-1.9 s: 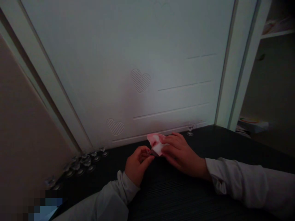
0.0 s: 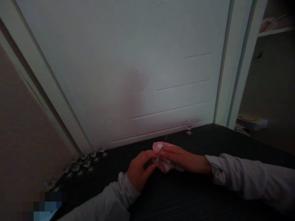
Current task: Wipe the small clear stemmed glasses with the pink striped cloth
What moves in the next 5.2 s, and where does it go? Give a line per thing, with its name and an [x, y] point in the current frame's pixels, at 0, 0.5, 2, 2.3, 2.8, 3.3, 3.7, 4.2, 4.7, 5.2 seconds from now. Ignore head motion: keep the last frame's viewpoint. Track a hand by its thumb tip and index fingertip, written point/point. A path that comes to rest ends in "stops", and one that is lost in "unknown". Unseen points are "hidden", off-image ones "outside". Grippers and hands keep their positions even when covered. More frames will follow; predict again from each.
pink striped cloth: [164, 156] [168, 162] [166, 151] [162, 150] [167, 151] [166, 149] [164, 153] [163, 157] [165, 154] [165, 149]
small clear stemmed glass: [156, 160] [157, 160] [158, 157] [157, 156] [152, 159] [152, 160] [151, 159] [151, 160] [151, 162] [149, 153]
left hand: [157, 165]/[158, 158] [159, 165]/[159, 157] [166, 178]/[160, 166] [158, 168]/[158, 165] [157, 161]/[154, 159] [154, 153]/[150, 162] [152, 151]/[149, 162] [151, 152]/[149, 162] [152, 152]/[151, 161] [149, 154]/[151, 149]
right hand: [160, 154]/[159, 162] [163, 151]/[162, 157] [158, 166]/[154, 163] [160, 160]/[157, 160] [160, 167]/[159, 164] [162, 168]/[159, 162] [162, 180]/[156, 174] [165, 180]/[151, 173] [164, 175]/[157, 175] [166, 165]/[155, 162]

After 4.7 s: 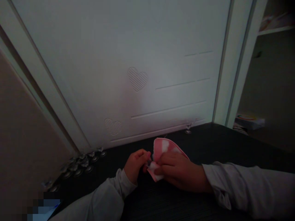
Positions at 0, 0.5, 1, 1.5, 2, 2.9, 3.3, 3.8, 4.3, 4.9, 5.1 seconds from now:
pink striped cloth: [164, 153] [164, 149] [164, 148] [165, 152] [166, 153] [166, 157] [166, 158] [166, 157] [167, 160] [163, 156] [163, 156]
small clear stemmed glass: [150, 162] [147, 153] [148, 149] [151, 152] [152, 153] [154, 155] [156, 154] [154, 153] [156, 157] [152, 154] [152, 154]
left hand: [150, 152]/[150, 161] [147, 154]/[150, 149] [149, 153]/[147, 149] [154, 158]/[151, 152] [156, 159]/[154, 150] [159, 165]/[154, 160] [158, 164]/[159, 156] [158, 162]/[157, 160] [158, 165]/[160, 163] [157, 165]/[154, 168] [157, 166]/[156, 167]
right hand: [162, 175]/[156, 175] [165, 165]/[154, 162] [164, 163]/[152, 155] [164, 158]/[153, 148] [162, 159]/[157, 158] [160, 160]/[159, 155] [157, 161]/[157, 161] [160, 152]/[162, 164] [161, 151]/[163, 162] [164, 159]/[153, 154] [162, 162]/[153, 150]

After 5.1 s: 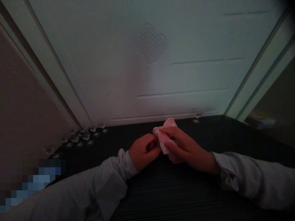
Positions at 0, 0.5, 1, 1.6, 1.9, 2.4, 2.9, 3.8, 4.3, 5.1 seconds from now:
pink striped cloth: [168, 139] [172, 144] [173, 143] [173, 142] [173, 144] [174, 146] [176, 149] [173, 147] stops
small clear stemmed glass: [156, 136] [158, 139] [159, 141] [159, 141] [161, 144] [163, 146] [165, 145] [159, 140] [159, 139] [162, 143]
left hand: [160, 148]/[158, 149] [161, 148]/[160, 137] [163, 147]/[161, 140] [163, 149]/[162, 141] [164, 153]/[164, 142] [165, 155]/[166, 144] [162, 152]/[165, 149] [157, 136]/[158, 141] [159, 137]/[157, 138] [161, 152]/[160, 144]
right hand: [166, 145]/[157, 132] [169, 139]/[165, 137] [168, 138]/[165, 134] [168, 140]/[162, 134] [167, 141]/[162, 137] [168, 138]/[164, 138] [171, 133]/[168, 134] [167, 144]/[161, 135] [165, 142]/[160, 134] [170, 130]/[166, 135]

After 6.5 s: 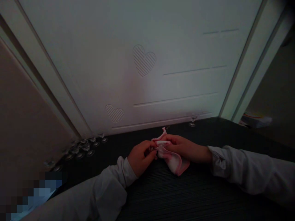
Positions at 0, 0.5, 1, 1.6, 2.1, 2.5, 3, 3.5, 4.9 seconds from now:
pink striped cloth: [171, 155] [171, 154] [168, 149] [168, 146] [167, 144] [166, 143] stops
small clear stemmed glass: [155, 149] [155, 147] [155, 142] [154, 138] [156, 139] [155, 139] [156, 138] [157, 139] [156, 141]
left hand: [156, 152]/[158, 149] [154, 151]/[158, 149] [153, 145]/[154, 144] [152, 144]/[152, 144] [154, 145]/[154, 145] [154, 146]/[154, 145] [154, 144]/[155, 144] [157, 146]/[156, 147] [155, 143]/[157, 156]
right hand: [163, 148]/[159, 147] [161, 146]/[159, 146] [164, 137]/[161, 137] [162, 145]/[156, 142] [162, 144]/[157, 136] [162, 143]/[158, 141] [164, 142]/[158, 136] [163, 143]/[157, 138] [163, 143]/[159, 133]

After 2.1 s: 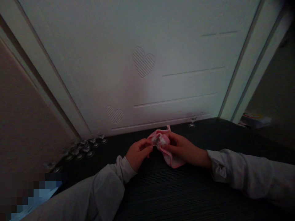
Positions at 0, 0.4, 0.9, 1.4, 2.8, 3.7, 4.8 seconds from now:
left hand: [154, 148]/[154, 147] [154, 148]/[154, 148] [154, 146]/[155, 146] [156, 149]/[156, 149] [155, 146]/[157, 159] [157, 149]/[157, 154] [158, 154]/[155, 146]
right hand: [162, 146]/[157, 138] [162, 146]/[157, 144] [164, 144]/[157, 138] [163, 146]/[157, 140] [163, 146]/[158, 135] [164, 140]/[159, 136] [165, 138]/[159, 137]

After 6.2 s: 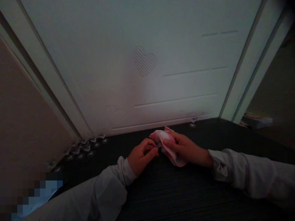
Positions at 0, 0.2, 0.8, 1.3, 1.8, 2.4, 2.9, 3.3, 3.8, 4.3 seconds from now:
left hand: [157, 149]/[156, 149] [161, 155]/[156, 150] [160, 154]/[158, 152] [160, 154]/[159, 154] [156, 148]/[159, 152] [158, 150]/[159, 152] [160, 155]/[160, 154] [161, 154]/[161, 153] [156, 146]/[158, 148] [153, 140]/[156, 153]
right hand: [164, 143]/[156, 136] [164, 142]/[159, 134] [163, 147]/[160, 136] [165, 138]/[159, 141] [166, 139]/[163, 146] [167, 148]/[160, 142] [168, 136]/[158, 136] [164, 148]/[160, 141] [165, 145]/[161, 140] [165, 149]/[162, 145]

